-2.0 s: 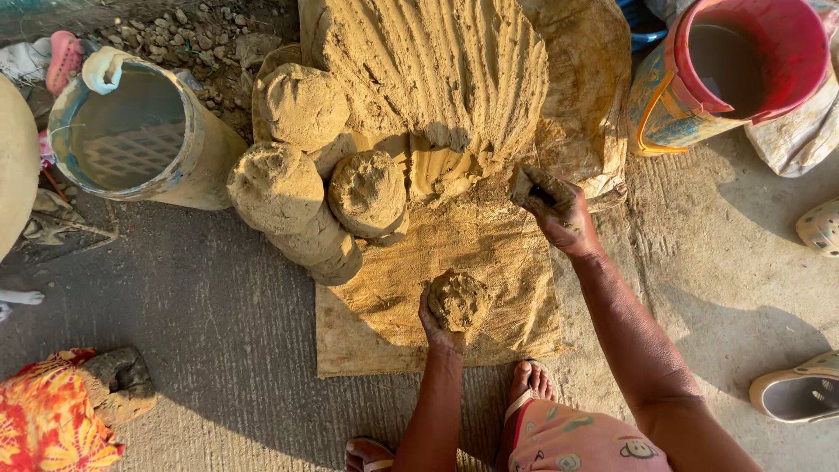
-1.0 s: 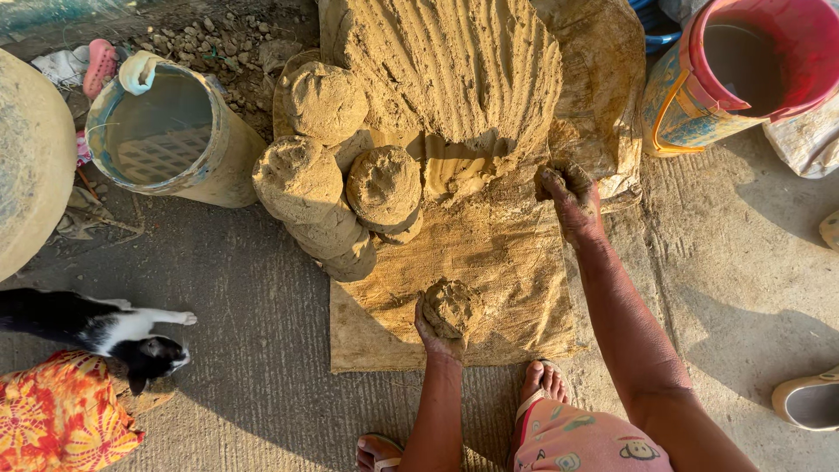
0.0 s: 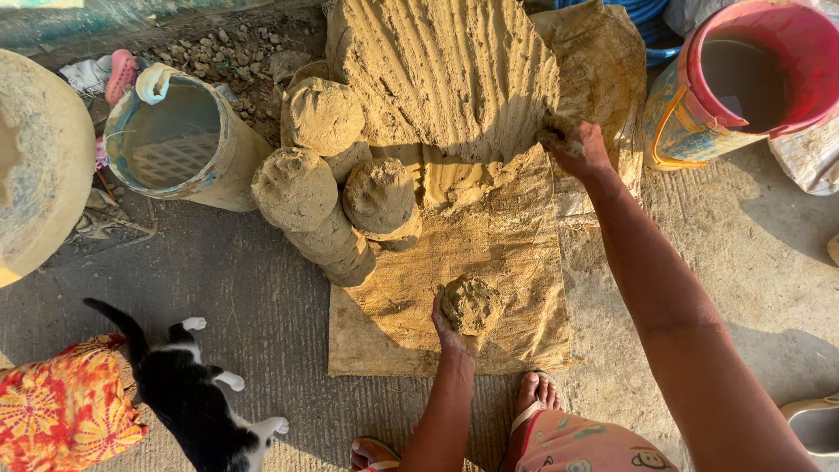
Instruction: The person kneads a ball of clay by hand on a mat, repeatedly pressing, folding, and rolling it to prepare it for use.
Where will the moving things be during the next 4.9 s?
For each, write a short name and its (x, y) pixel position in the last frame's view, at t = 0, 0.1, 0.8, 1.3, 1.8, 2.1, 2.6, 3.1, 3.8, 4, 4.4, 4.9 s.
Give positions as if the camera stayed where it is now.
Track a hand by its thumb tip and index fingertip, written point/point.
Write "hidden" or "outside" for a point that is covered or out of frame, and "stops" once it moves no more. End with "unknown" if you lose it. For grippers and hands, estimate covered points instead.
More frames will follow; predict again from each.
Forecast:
ball of clay: (471, 304) (470, 305) (486, 286) (497, 295) (502, 285) (506, 278) (487, 283) (478, 284) (474, 285) (474, 282) (462, 281) (463, 284)
handful of clay scraps: (558, 132) (564, 137) (525, 204) (619, 201) (542, 193) (563, 187) (557, 206) (536, 184) (542, 200) (560, 217) (562, 223) (503, 292)
left hand: (437, 291)/(458, 278) (437, 292)/(458, 280) (455, 272)/(477, 260) (470, 265)/(494, 263) (469, 263)/(493, 260) (474, 261)/(507, 254) (452, 259)/(486, 251) (445, 260)/(476, 253) (440, 264)/(470, 254) (443, 262)/(469, 254) (430, 267)/(452, 254) (439, 265)/(448, 252)
right hand: (542, 134)/(545, 127) (542, 143)/(545, 140) (507, 216)/(512, 202) (591, 213)/(611, 176) (566, 222)/(553, 169) (573, 212)/(567, 169) (548, 214)/(562, 189) (527, 199)/(551, 164) (535, 209)/(536, 187) (552, 219)/(553, 201) (557, 238)/(547, 208) (498, 296)/(487, 277)

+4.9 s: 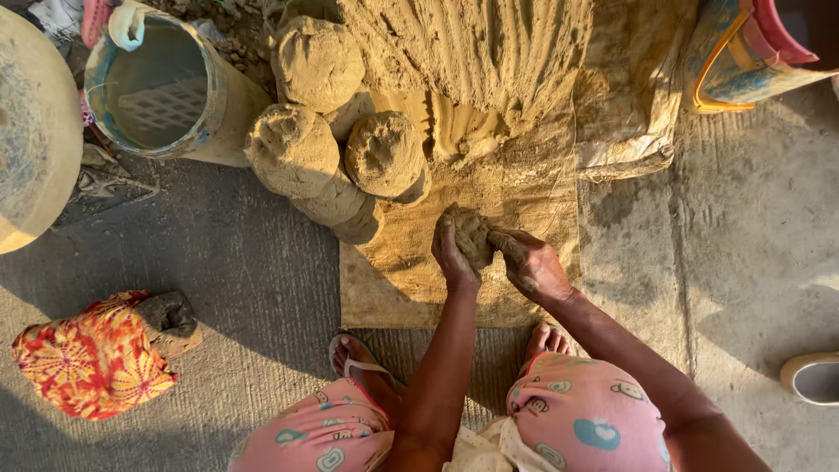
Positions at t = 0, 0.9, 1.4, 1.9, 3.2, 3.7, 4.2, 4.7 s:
ball of clay: (468, 236) (468, 245) (475, 228) (473, 227) (444, 226) (469, 236) (507, 218) (517, 220)
handful of clay scraps: (509, 246) hidden hidden (531, 241) (544, 130) hidden hidden hidden
left hand: (444, 216)/(455, 201) (452, 223)/(478, 216) (451, 211)/(483, 199) (441, 214)/(460, 202) (409, 220)/(430, 202) (433, 217)/(453, 190) (452, 199)/(493, 175) (471, 199)/(511, 176)
right hand: (503, 250)/(494, 230) (440, 73)/(416, 9) (497, 256)/(492, 205) (529, 250)/(532, 232) (534, 222)/(554, 159) (617, 174)/(578, 152) (597, 196)/(568, 150) (573, 219)/(566, 170)

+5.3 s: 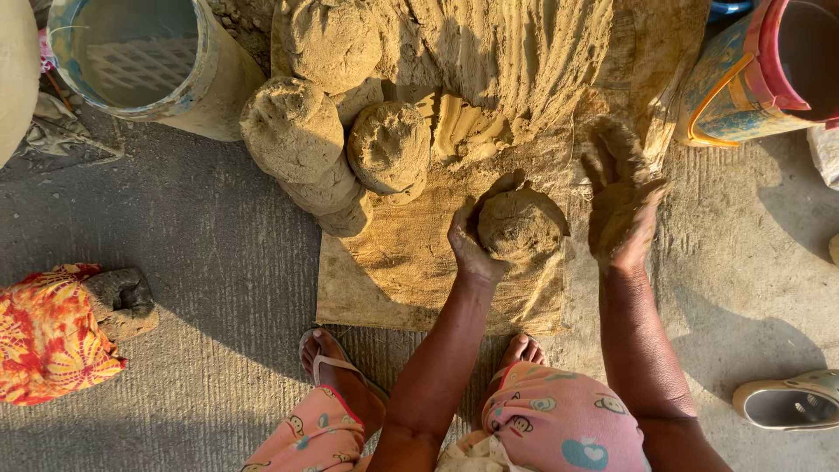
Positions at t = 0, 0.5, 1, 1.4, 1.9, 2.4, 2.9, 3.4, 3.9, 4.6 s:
ball of clay: (520, 224) (519, 234) (386, 133) (384, 114) stops
left hand: (470, 202)/(509, 177) (471, 207)/(510, 196) (460, 196)/(455, 178) (461, 227)/(464, 197) (335, 46)/outside (356, 61)/outside (375, 65)/outside (373, 76)/(343, 10) (451, 9)/outside (489, 177)/(511, 146)
right hand: (658, 189)/(604, 137) (589, 225)/(574, 182) (482, 97)/(455, 85) (574, 145)/(587, 108) (412, 181)/(378, 127) (512, 169)/(547, 95) (593, 139)/(632, 84) outside outside (521, 142)/(501, 105)

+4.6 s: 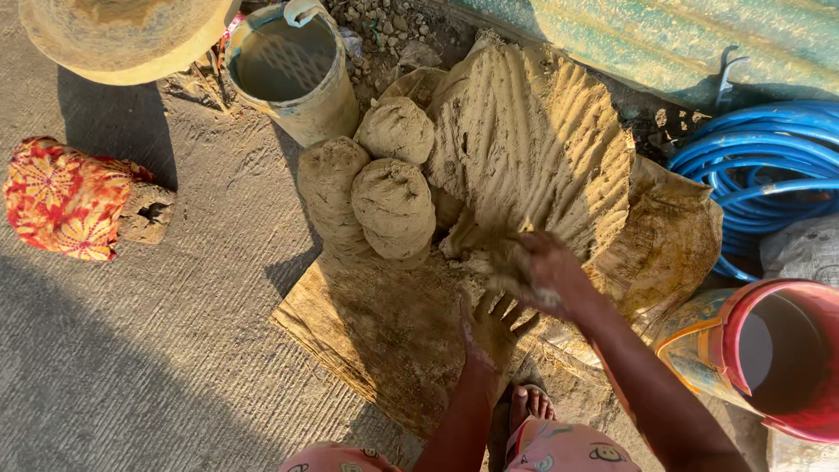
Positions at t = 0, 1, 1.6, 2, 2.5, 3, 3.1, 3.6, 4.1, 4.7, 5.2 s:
ball of clay: (496, 260) (474, 299) (462, 319) (457, 336) (458, 333) (459, 336) (455, 333) (459, 342) stops
left hand: (465, 292)/(500, 281) (433, 297)/(458, 282) (434, 313)/(454, 299) (420, 320)/(440, 308) (420, 323)/(441, 309) (419, 330)/(442, 314) (418, 331)/(442, 314) (414, 338)/(443, 323) (416, 338)/(443, 324) (418, 338)/(442, 325) (413, 336)/(435, 326)
right hand: (493, 281)/(499, 247) (512, 146)/(519, 127) (465, 351)/(453, 321) (527, 95)/(502, 63) (520, 135)/(514, 124) (517, 100)/(513, 73) (522, 86)/(516, 86) (529, 127)/(517, 106) (531, 131)/(521, 111) (666, 76)/(669, 31) outside

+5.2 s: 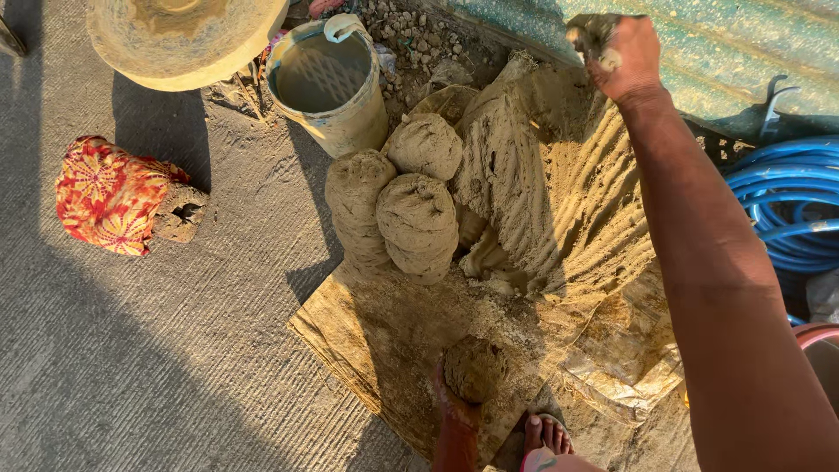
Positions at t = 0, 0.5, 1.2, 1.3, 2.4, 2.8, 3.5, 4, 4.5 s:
ball of clay: (475, 368) (467, 371) (476, 325) (480, 327) (513, 316) (514, 319) (513, 313) (510, 308) (390, 316)
left hand: (433, 359)/(456, 350) (432, 344)/(453, 337) (433, 322)/(459, 304) (436, 323)/(463, 304) (446, 306)/(487, 275) (465, 296)/(494, 270) (465, 306)/(488, 281) (460, 308)/(467, 305) (380, 320)/(380, 320)
right hand: (585, 36)/(583, 26) (592, 57)/(602, 34) (577, 211)/(576, 196) (555, 261)/(559, 235) (599, 309)/(583, 237) (571, 314)/(543, 270) (592, 301)/(549, 259) (531, 313)/(538, 289) (530, 348)/(509, 313)

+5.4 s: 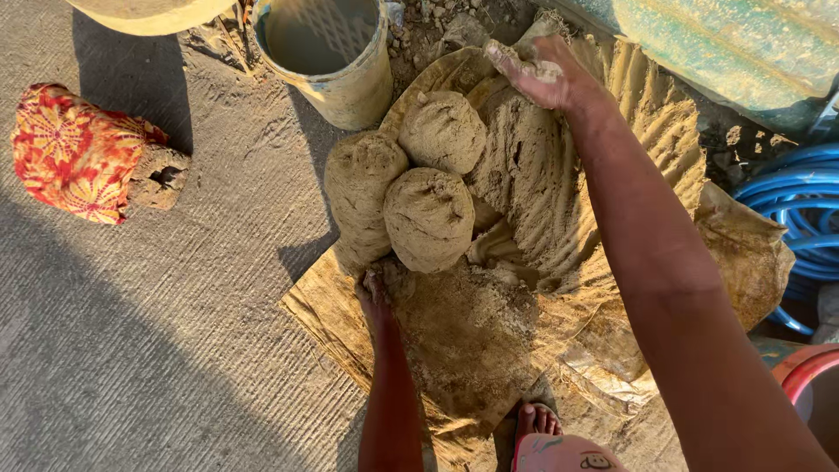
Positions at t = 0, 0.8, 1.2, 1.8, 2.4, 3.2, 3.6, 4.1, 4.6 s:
ball of clay: hidden (496, 328) (481, 332) (474, 328) (484, 340) (436, 313) (447, 326) (449, 323) (467, 327)
left hand: (370, 275)/(365, 272) (464, 315)/(478, 311) (460, 309)/(476, 306) (452, 321)/(468, 312) (462, 312)/(479, 298) (400, 312)/(420, 290) (409, 323)/(430, 301) (411, 320)/(431, 299) (426, 314)/(447, 292)
right hand: (505, 77)/(503, 52) (510, 347)/(502, 304) (631, 4)/(618, 4) (576, 247)/(553, 247) (498, 359)/(488, 334) (552, 350)/(555, 331) (619, 274)/(607, 257) (601, 177)/(608, 118) (549, 305)/(544, 280)

